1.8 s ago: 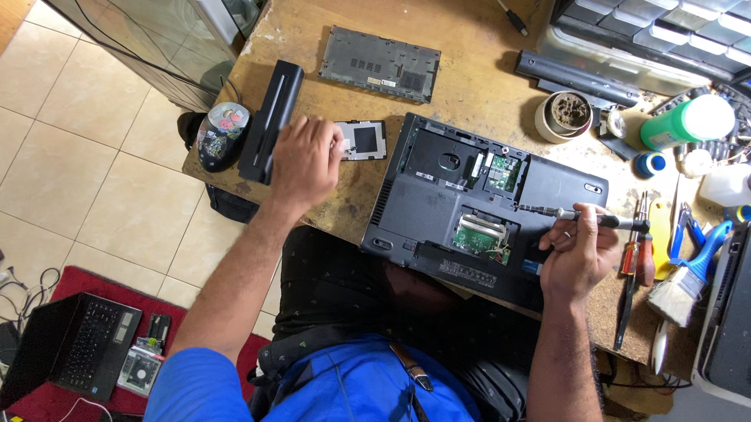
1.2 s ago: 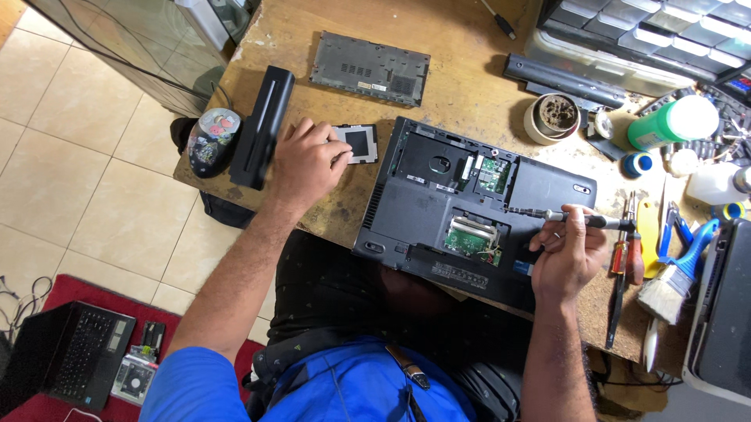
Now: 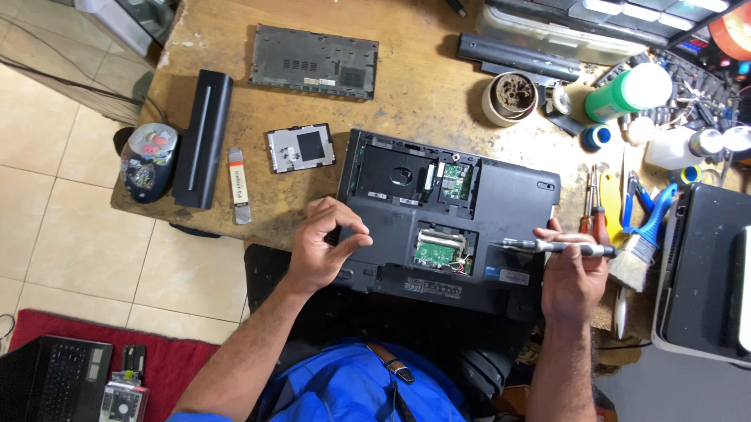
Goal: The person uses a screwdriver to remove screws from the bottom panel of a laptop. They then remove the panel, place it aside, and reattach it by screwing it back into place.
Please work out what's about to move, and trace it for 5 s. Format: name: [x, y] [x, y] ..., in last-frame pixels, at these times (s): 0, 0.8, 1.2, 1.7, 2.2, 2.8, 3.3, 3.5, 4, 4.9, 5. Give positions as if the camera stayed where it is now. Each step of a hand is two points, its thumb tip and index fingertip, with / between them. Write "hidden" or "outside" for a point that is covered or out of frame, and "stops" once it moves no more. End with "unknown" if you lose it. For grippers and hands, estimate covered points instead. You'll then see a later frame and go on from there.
black and silver precision screwdriver: [556, 246] [503, 239] [489, 233] [451, 154] [378, 111] [376, 111] [373, 116] [372, 119] [378, 115] [377, 114] [377, 123]
left hand: [374, 238]/[365, 236] [421, 236]/[413, 231] [409, 218]/[404, 219] [369, 178]/[366, 124] [363, 175]/[354, 114] [364, 171]/[354, 114] [355, 202]/[350, 161] [347, 213]/[354, 189] [285, 148]/[286, 148] [353, 159]/[355, 170] [368, 168]/[365, 176]
right hand: [574, 247]/[589, 221] [485, 242]/[531, 236] [471, 238]/[521, 236] [430, 162]/[459, 139] [376, 118]/[380, 92] [369, 122]/[370, 100] [367, 108]/[371, 106] [364, 110]/[356, 98] [370, 112]/[373, 100] [368, 115]/[350, 87] [368, 115]/[363, 97]

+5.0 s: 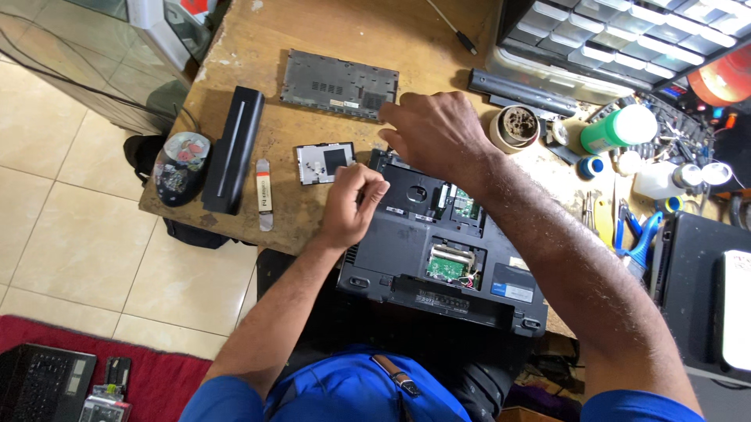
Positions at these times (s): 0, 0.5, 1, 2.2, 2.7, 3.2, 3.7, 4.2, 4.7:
black and silver precision screwdriver: [399, 143] [426, 131] [457, 137] [428, 154] [424, 156] [423, 150] [425, 147] [421, 152] [482, 148]
left hand: [387, 184]/[382, 191] [381, 155]/[377, 153] [405, 153]/[406, 154] [395, 167]/[407, 165] [348, 147]/[350, 139] [299, 163]/[308, 166] [295, 162]/[298, 165] [339, 150]/[327, 146] [427, 165]/[424, 160]
right hand: [391, 135]/[387, 119] [419, 137]/[424, 126] [455, 137]/[455, 134] [419, 151]/[417, 138] [413, 145]/[418, 128] [411, 139]/[415, 130] [414, 152]/[401, 104] [424, 152]/[410, 132] [479, 146]/[488, 141]

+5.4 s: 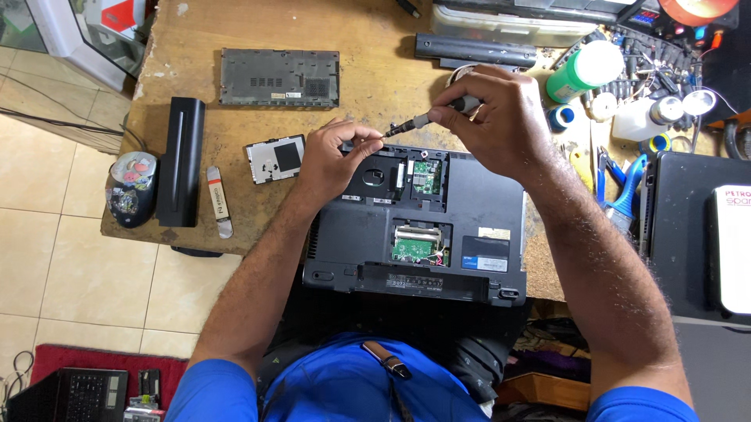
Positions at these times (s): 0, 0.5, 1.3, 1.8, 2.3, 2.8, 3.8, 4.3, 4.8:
black and silver precision screwdriver: [429, 117] [435, 127] [519, 130] [560, 148] [538, 162] [541, 160] [540, 163] [544, 161] [548, 164]
left hand: [383, 143]/[379, 143] [405, 153]/[401, 150] [456, 176]/[471, 143] [491, 219]/[505, 187] [496, 212]/[503, 189] [499, 210]/[504, 189] [502, 215]/[509, 185] [495, 220]/[504, 191] [365, 161]/[371, 141]
right hand: [428, 111]/[436, 106] [433, 128]/[438, 122] [518, 126]/[527, 130] [560, 147]/[573, 149] [544, 154]/[544, 159] [540, 161]/[528, 136] [538, 151]/[541, 144] [544, 161]/[532, 129] [539, 156]/[547, 151]

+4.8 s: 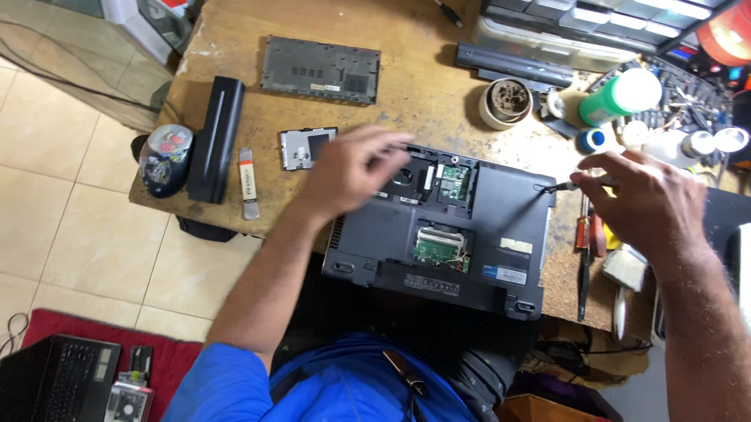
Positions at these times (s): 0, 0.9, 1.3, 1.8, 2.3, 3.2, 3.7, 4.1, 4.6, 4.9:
left hand: [405, 158]/[412, 139] [302, 156]/[303, 155] [314, 142]/[313, 146] [400, 182]/[391, 195] [392, 173]/[384, 193] [385, 170]/[382, 192] [444, 197]/[434, 210] [537, 237]/[536, 230] [524, 228]/[538, 230] [526, 226]/[538, 230]
right hand: [573, 174]/[581, 170] [564, 172]/[571, 154] [573, 168]/[582, 162] [573, 178]/[595, 183] [583, 182]/[591, 164] [572, 185]/[573, 143] [574, 177]/[575, 172] [563, 181]/[587, 181] [566, 178]/[567, 144] [576, 180]/[569, 145]

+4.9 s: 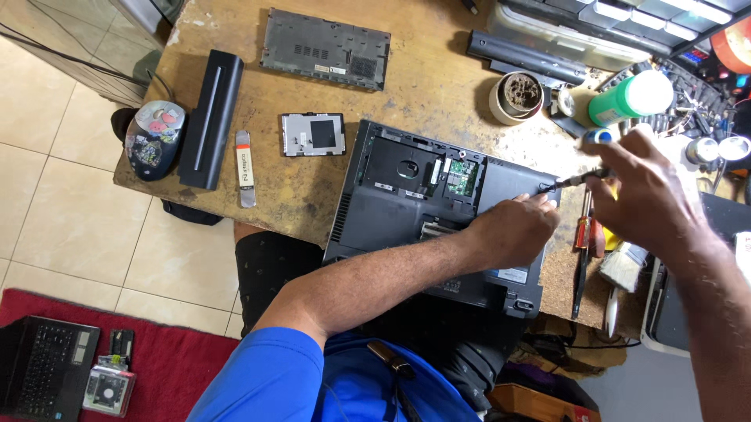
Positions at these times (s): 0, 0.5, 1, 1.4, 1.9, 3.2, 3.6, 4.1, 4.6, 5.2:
black and silver precision screwdriver: [581, 178] [579, 184] [590, 179] [623, 178] [619, 186] [461, 121] [452, 132] [444, 137] stops
thin red-handled screwdriver: [583, 220] [583, 220] [583, 220] [583, 220] [583, 220] [583, 220] [583, 220] [583, 220] [588, 186] [638, 196]
left hand: [529, 226]/[540, 230] [526, 229]/[543, 218] [531, 224]/[536, 224] [547, 230]/[540, 221] [333, 118]/[333, 119] [367, 159]/[372, 163] [371, 168]/[372, 179] [387, 166]/[383, 165] [437, 192]/[435, 190] [458, 187]/[460, 188]
right hand: [585, 182]/[580, 147] [583, 172]/[588, 175] [589, 183]/[592, 173] [618, 180]/[625, 173] [615, 187]/[630, 177] [466, 124]/[468, 113] [479, 150]/[483, 126] [653, 243]/[664, 231] [582, 198]/[588, 201] [620, 200]/[625, 174]

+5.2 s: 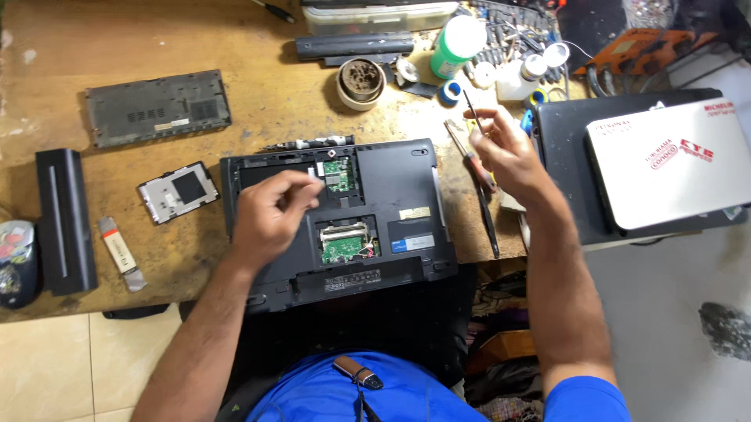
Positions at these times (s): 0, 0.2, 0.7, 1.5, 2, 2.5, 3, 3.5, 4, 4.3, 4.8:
thin red-handled screwdriver: [482, 131] [455, 147] [481, 146] [443, 136] [433, 142] [428, 146] [433, 143] [428, 144] [440, 136] [454, 127] [496, 118]
left hand: [317, 188]/[321, 188] [377, 163]/[375, 156] [412, 150]/[407, 148] [412, 158]/[425, 148] [407, 159]/[421, 152] [417, 157]/[416, 141] [414, 157]/[416, 151] [405, 159]/[411, 151] [414, 157]/[422, 141] [424, 156]/[425, 145] [363, 159]/[350, 182]
right hand: [471, 141]/[467, 116] [457, 161]/[458, 121] [475, 142]/[477, 142] [440, 133]/[449, 131] [425, 141]/[427, 141] [440, 135]/[409, 125] [431, 139]/[424, 113] [422, 141]/[421, 125] [431, 145]/[424, 121] [448, 132]/[448, 112] [476, 126]/[491, 115]

